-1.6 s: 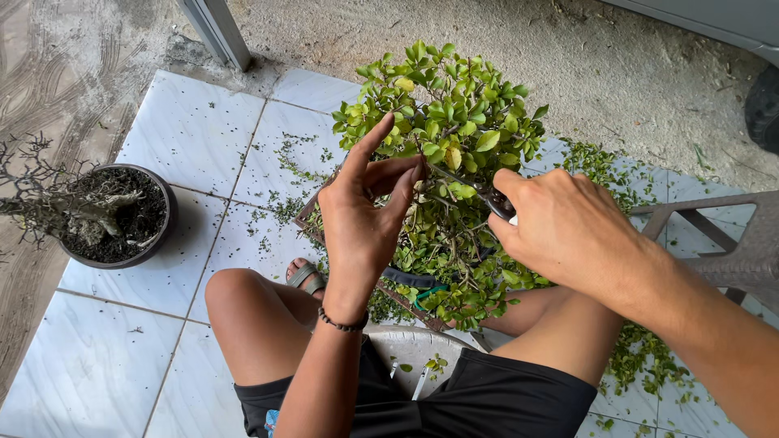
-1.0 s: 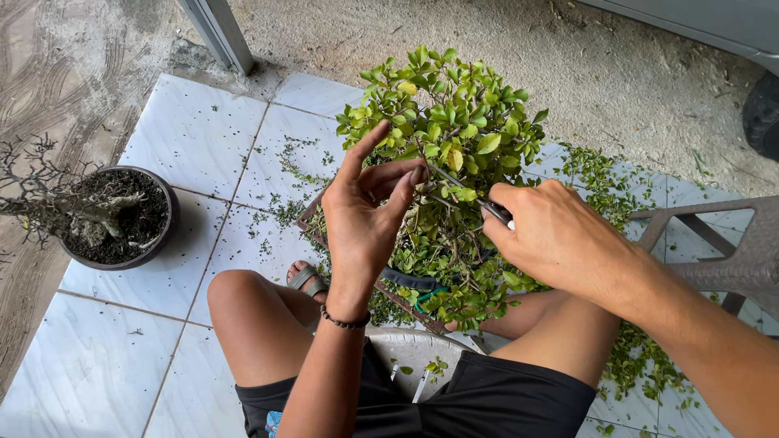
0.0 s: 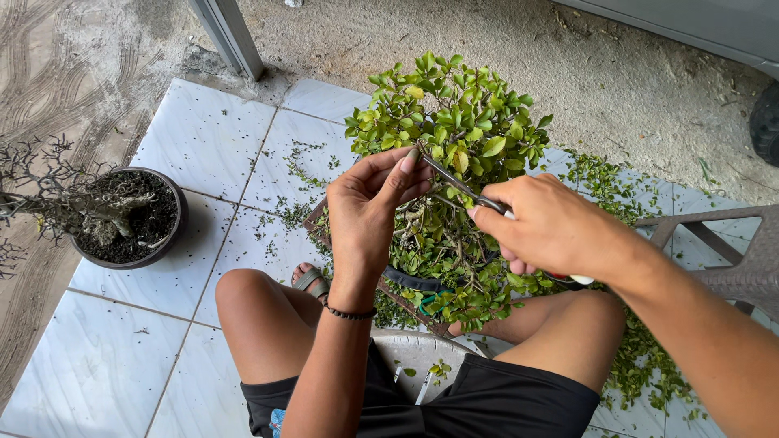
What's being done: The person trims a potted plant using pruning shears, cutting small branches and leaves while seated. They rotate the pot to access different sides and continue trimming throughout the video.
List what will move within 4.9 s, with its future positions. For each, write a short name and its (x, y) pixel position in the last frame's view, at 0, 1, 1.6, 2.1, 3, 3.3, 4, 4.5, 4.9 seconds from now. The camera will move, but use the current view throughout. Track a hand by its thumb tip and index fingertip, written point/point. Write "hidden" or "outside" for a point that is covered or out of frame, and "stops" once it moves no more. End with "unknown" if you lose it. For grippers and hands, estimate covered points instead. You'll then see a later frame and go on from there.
pruning shears with red and white handles: (494, 206) (537, 198) (541, 172) (533, 161) (538, 158) (556, 169) (551, 175) (579, 161) (514, 282)
left hand: (415, 158)/(416, 149) (438, 192)/(422, 156) (442, 203)/(422, 158) (440, 204)/(422, 161) (445, 199)/(425, 160) (444, 199)/(424, 160) (445, 201)/(424, 160) (438, 190)/(452, 144) (438, 192)/(447, 188)
right hand: (476, 203)/(483, 237) (537, 220)/(560, 191) (581, 176)/(560, 158) (571, 161)/(550, 146) (550, 127)/(548, 131) (598, 158)/(566, 137) (586, 170)/(573, 152) (570, 175)/(583, 143) (498, 281)/(504, 281)

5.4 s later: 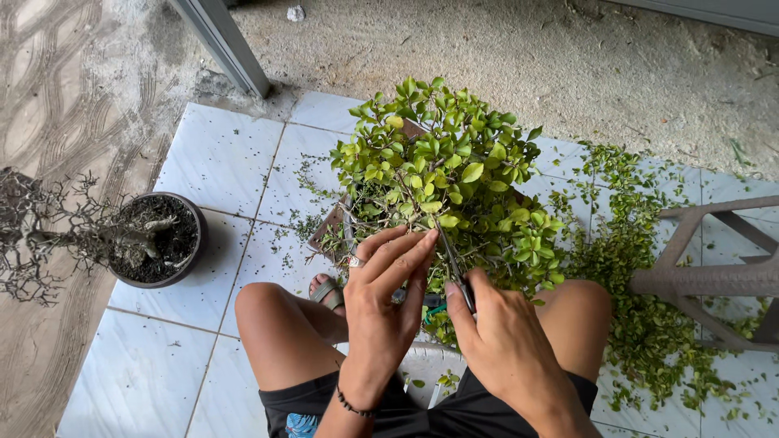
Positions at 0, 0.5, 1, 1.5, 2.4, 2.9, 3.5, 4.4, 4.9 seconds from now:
pruning shears with red and white handles: (466, 293) (467, 290) (463, 282) (481, 292) (529, 208) (537, 209) (522, 241) (523, 301) (500, 276)
left hand: (430, 258)/(437, 232) (425, 260)/(437, 234) (428, 256)/(441, 232) (431, 216)/(442, 191) (425, 213)/(428, 198) (443, 254)/(435, 236) (445, 251)/(441, 234) (455, 247)/(450, 247) (452, 236)/(454, 228)
right hand: (446, 289)/(466, 304) (446, 284)/(466, 314) (444, 274)/(468, 309) (465, 294)/(455, 320) (570, 174)/(545, 171) (550, 229)/(560, 199) (565, 252)/(563, 245) (509, 304)/(524, 311) (484, 269)/(490, 308)

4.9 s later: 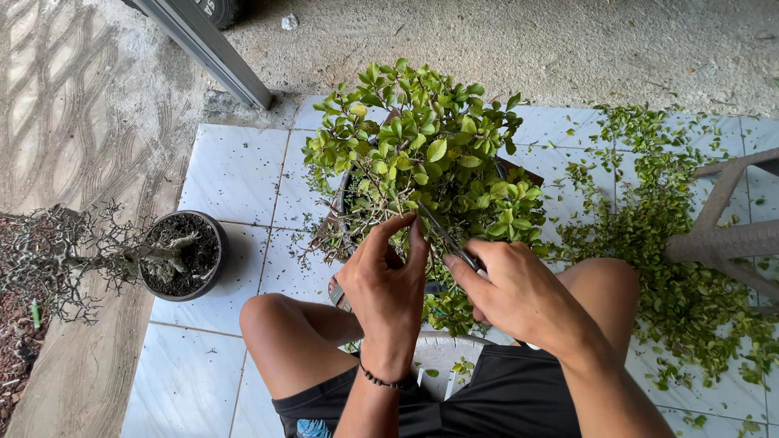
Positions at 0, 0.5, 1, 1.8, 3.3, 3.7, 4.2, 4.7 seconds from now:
pruning shears with red and white handles: (471, 260) (471, 262) (470, 251) (462, 249) (488, 208) (440, 203) (473, 147) (633, 240)
left hand: (415, 225)/(414, 217) (412, 223)/(413, 216) (410, 225)/(411, 218) (409, 226)/(406, 215) (345, 216)/(371, 200) (370, 229)/(382, 218) (362, 214)/(370, 194) (375, 203)/(383, 195)
right hand: (453, 255)/(465, 294) (455, 249)/(471, 288) (451, 242)/(468, 275) (451, 238)/(472, 271) (462, 224)/(529, 245) (426, 220)/(477, 231) (445, 164)/(508, 183) (596, 248)/(614, 249)

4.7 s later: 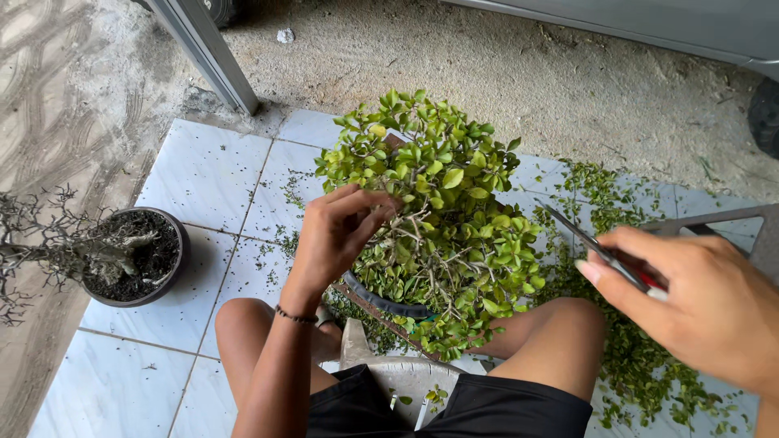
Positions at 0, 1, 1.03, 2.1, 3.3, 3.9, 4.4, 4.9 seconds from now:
pruning shears with red and white handles: (621, 265) (542, 302) (540, 292) (530, 258) (496, 396) (491, 389) (499, 385) (496, 386)
left hand: (390, 210)/(397, 203) (363, 291)/(340, 279) (363, 289)/(342, 276) (361, 306)/(371, 297) (457, 342)/(455, 342) (453, 341)/(455, 343) (451, 344)/(443, 349) (451, 346)/(439, 353)
right hand: (590, 270)/(602, 273) (519, 303)/(518, 300) (522, 288)/(520, 285) (519, 246)/(527, 240) (482, 389)/(494, 392) (481, 387)/(490, 385) (494, 392)/(502, 368) (507, 404)/(511, 378)

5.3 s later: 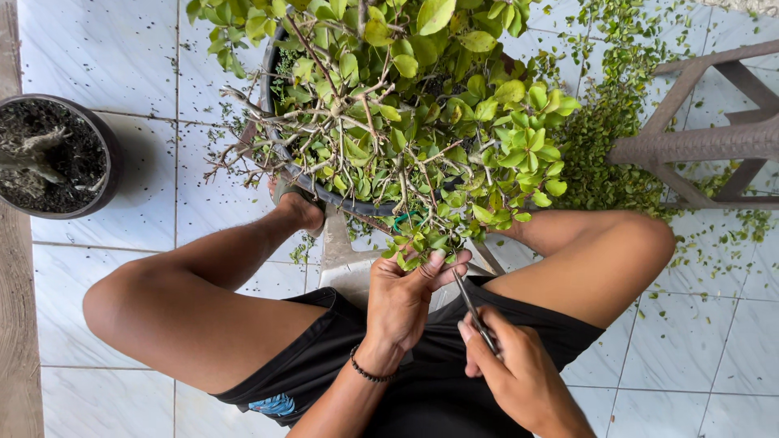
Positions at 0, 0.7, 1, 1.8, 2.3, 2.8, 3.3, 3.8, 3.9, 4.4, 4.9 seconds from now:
pruning shears with red and white handles: (480, 326) (474, 309) (472, 309) (489, 316) (471, 316) (474, 315) (469, 308) (472, 302) (471, 301) (473, 299) (491, 303)
left hand: (441, 256)/(430, 261) (444, 255)/(429, 256) (443, 256)/(420, 262) (438, 258)/(428, 265) (438, 258)/(434, 247) (440, 259)/(438, 249) (440, 261)/(441, 248) (437, 261)/(433, 258) stops
right hand: (463, 330)/(462, 340) (455, 308)/(454, 329) (455, 309)/(448, 331) (473, 318)/(466, 341) (454, 314)/(449, 339) (450, 307)/(454, 336) (448, 299)/(461, 323) (450, 295)/(458, 321) (449, 294)/(461, 319) (449, 295)/(455, 320) (481, 304)/(462, 320)

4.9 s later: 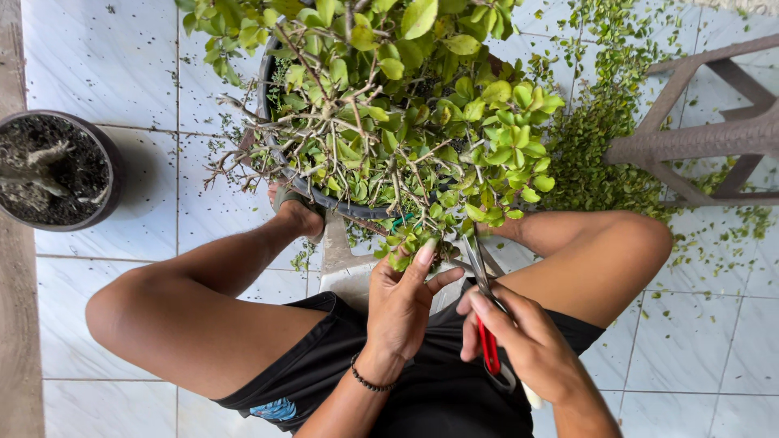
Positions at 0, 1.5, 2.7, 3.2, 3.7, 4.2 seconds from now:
pruning shears with red and white handles: (488, 299) (453, 288) (465, 295) (449, 301) (448, 300) (443, 296)
left hand: (430, 251)/(429, 252) (419, 247)/(418, 222) (420, 244)/(422, 249) (396, 244)/(399, 232) (397, 242)/(398, 224) (402, 245)/(403, 224)
right hand: (477, 300)/(460, 318) (435, 291)/(434, 317) (442, 298)/(443, 319) (453, 290)/(432, 329) (452, 288)/(430, 327) (441, 288)/(424, 322)

